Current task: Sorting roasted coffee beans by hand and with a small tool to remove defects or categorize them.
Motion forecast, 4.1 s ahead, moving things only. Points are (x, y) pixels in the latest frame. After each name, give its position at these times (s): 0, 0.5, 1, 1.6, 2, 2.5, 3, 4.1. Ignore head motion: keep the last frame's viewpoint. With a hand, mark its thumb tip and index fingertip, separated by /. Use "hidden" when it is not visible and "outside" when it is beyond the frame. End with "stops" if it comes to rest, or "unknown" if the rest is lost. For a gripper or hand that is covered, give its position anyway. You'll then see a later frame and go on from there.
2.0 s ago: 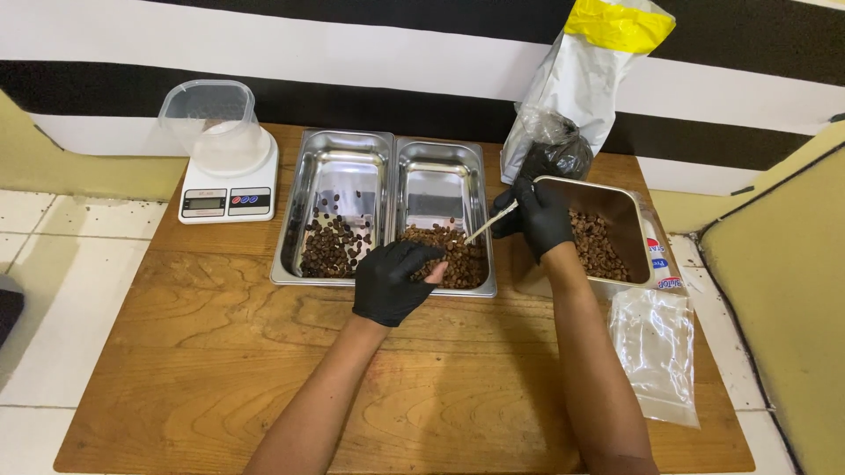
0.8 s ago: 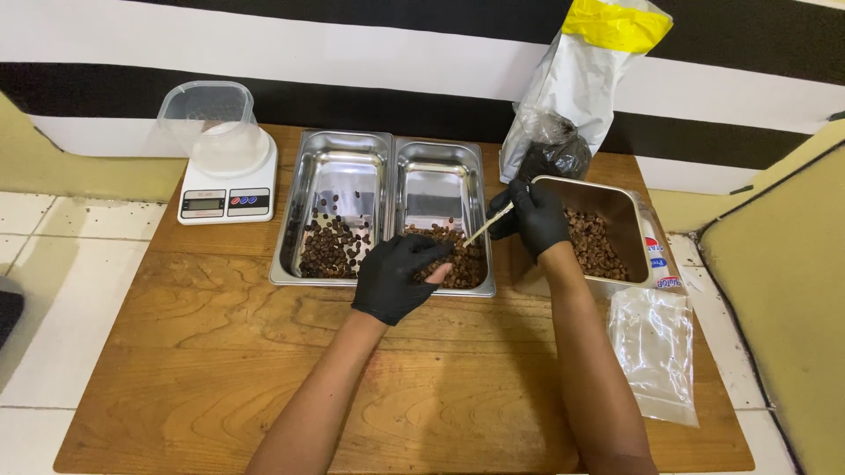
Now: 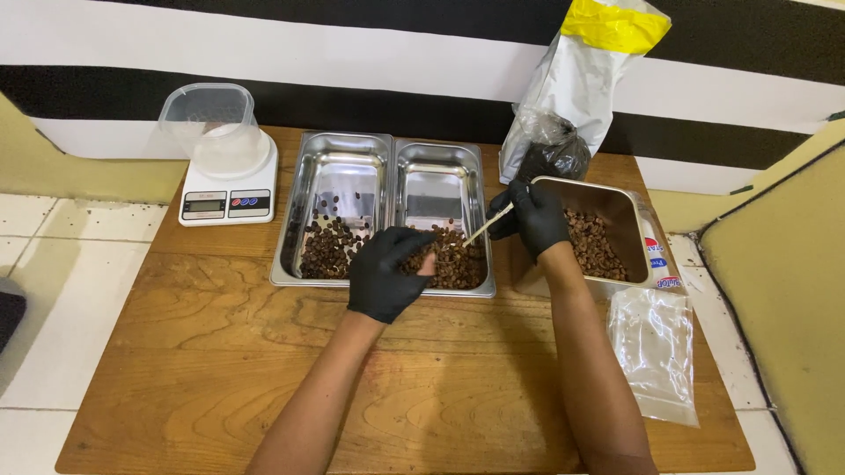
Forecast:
small metal spoon: (483, 228) (482, 229) (483, 228) (481, 226) (482, 226) (483, 226) (478, 227) (617, 226)
left hand: (438, 255)/(434, 240) (457, 260)/(452, 255) (377, 226)/(377, 222) (447, 263)/(446, 243) (446, 261)/(444, 250) (427, 249)/(425, 244) (448, 264)/(450, 243) (421, 250)/(423, 248)
right hand: (503, 183)/(486, 205) (499, 183)/(486, 198) (510, 183)/(492, 205) (503, 183)/(487, 198) (488, 184)/(484, 198) (487, 182)/(486, 193) (499, 185)/(484, 203) (639, 193)/(635, 202)

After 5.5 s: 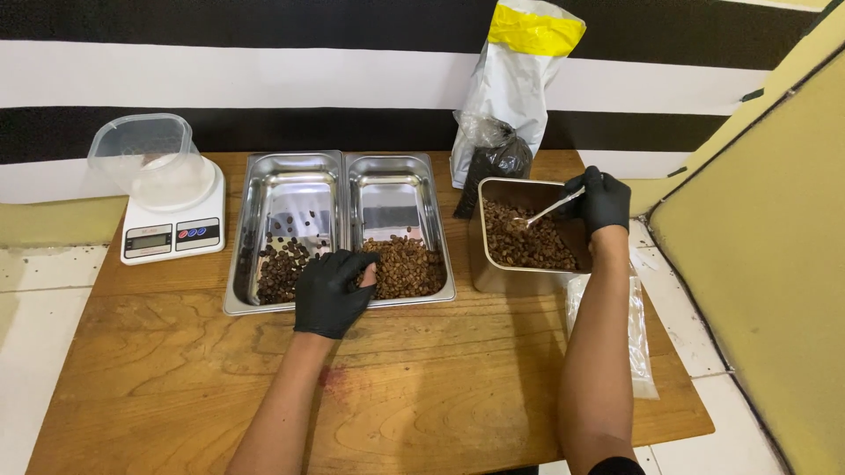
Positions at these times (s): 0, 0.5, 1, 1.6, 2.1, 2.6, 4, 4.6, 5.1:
small metal spoon: (548, 210) (524, 206) (431, 229) (430, 231) (429, 235) (429, 234) (559, 206) (531, 211) (544, 204)
left hand: (375, 265)/(377, 260) (380, 265)/(381, 259) (397, 271)/(394, 246) (399, 273)/(396, 252) (404, 271)/(405, 252) (405, 274)/(404, 256) (386, 267)/(383, 261) stops
right hand: (586, 168)/(561, 186) (559, 161)/(538, 178) (450, 187)/(441, 207) (434, 190)/(435, 203) (449, 191)/(435, 209) (446, 193)/(434, 209) (582, 175)/(577, 182) (531, 186)/(532, 202) (559, 169)/(552, 184)

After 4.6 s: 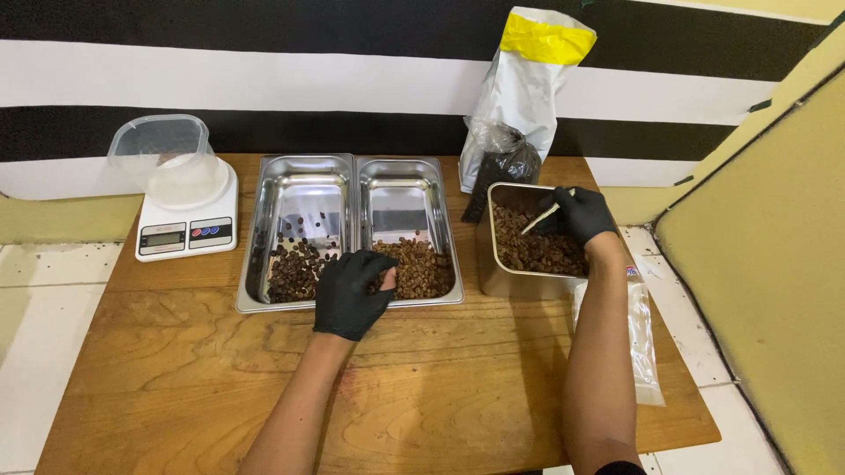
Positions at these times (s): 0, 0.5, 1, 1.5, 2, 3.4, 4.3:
small metal spoon: (540, 218) (553, 211) (540, 209) (451, 231) (449, 234) stops
left hand: (397, 269)/(394, 264) (396, 269)/(397, 259) (398, 269)/(396, 255) (406, 273)/(399, 250) (417, 273)/(411, 246) (421, 275)/(419, 258) (419, 279)/(418, 261)
right hand: (540, 193)/(541, 209) (568, 177)/(561, 192) (556, 175)/(547, 186) (468, 192)/(458, 209) (463, 195)/(457, 211) (458, 197)/(450, 213) (452, 201)/(443, 215)

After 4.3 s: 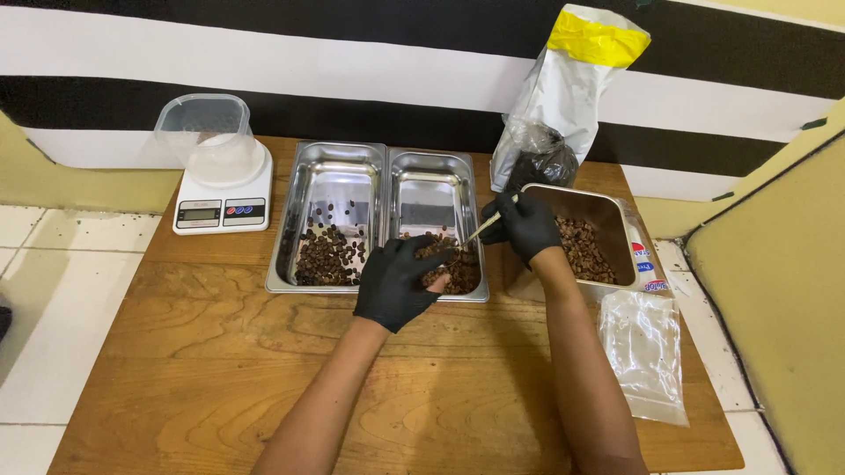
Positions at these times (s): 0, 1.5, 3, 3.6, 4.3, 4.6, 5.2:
small metal spoon: (477, 232) (543, 203) (585, 217) (576, 214) (478, 233) stops
left hand: (448, 274)/(448, 256) (438, 269)/(430, 259) (435, 268)/(435, 253) (434, 268)/(434, 249) stops
right hand: (488, 198)/(477, 211) (592, 172)/(570, 179) (602, 186)/(594, 197) (602, 178)/(587, 188) (498, 196)/(484, 212) (482, 195)/(480, 213) (477, 201)/(479, 210)

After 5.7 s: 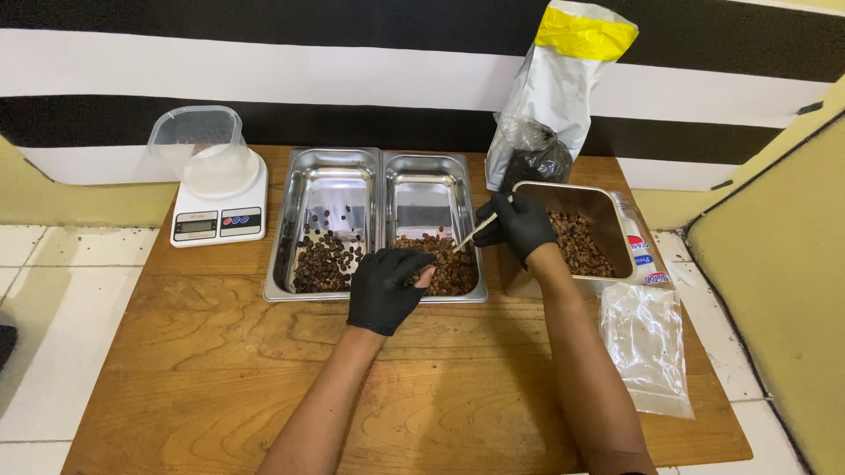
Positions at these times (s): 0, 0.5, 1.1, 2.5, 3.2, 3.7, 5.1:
small metal spoon: (471, 235) (470, 237) (469, 238) (468, 241) (466, 243) (465, 243) (470, 209)
right hand: (470, 201)/(474, 210) (470, 201)/(473, 212) (469, 201)/(472, 211) (479, 200)/(473, 212) (470, 204)/(469, 215) (479, 200)/(474, 211) (492, 194)/(485, 195)

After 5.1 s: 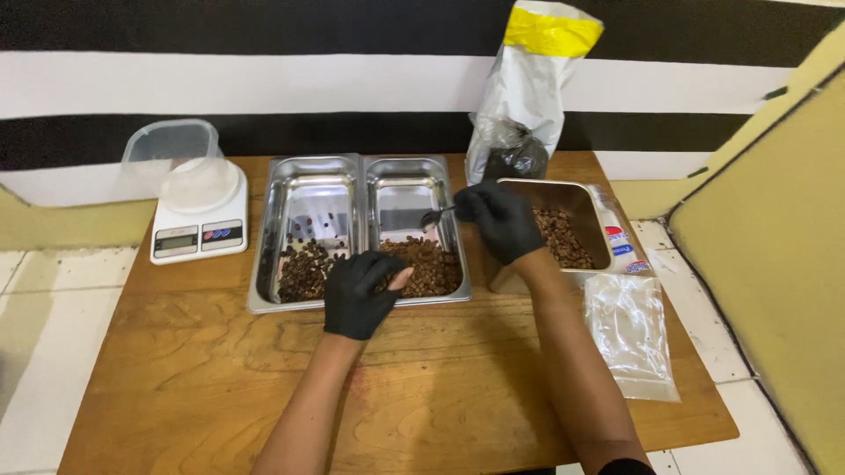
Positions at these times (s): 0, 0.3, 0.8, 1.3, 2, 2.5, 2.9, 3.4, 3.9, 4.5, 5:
small metal spoon: (448, 210) (575, 208) (551, 219) (560, 210) (543, 216) (547, 196) (545, 209) (545, 212) (549, 212) (550, 207) (548, 199)
right hand: (468, 193)/(461, 195) (598, 179)/(589, 186) (539, 196)/(538, 212) (563, 187)/(566, 186) (547, 189)/(545, 197) (571, 176)/(566, 178) (551, 180)/(542, 191) (554, 181)/(544, 192) (557, 180)/(551, 187) (567, 173)/(558, 184) (578, 168)/(567, 177)

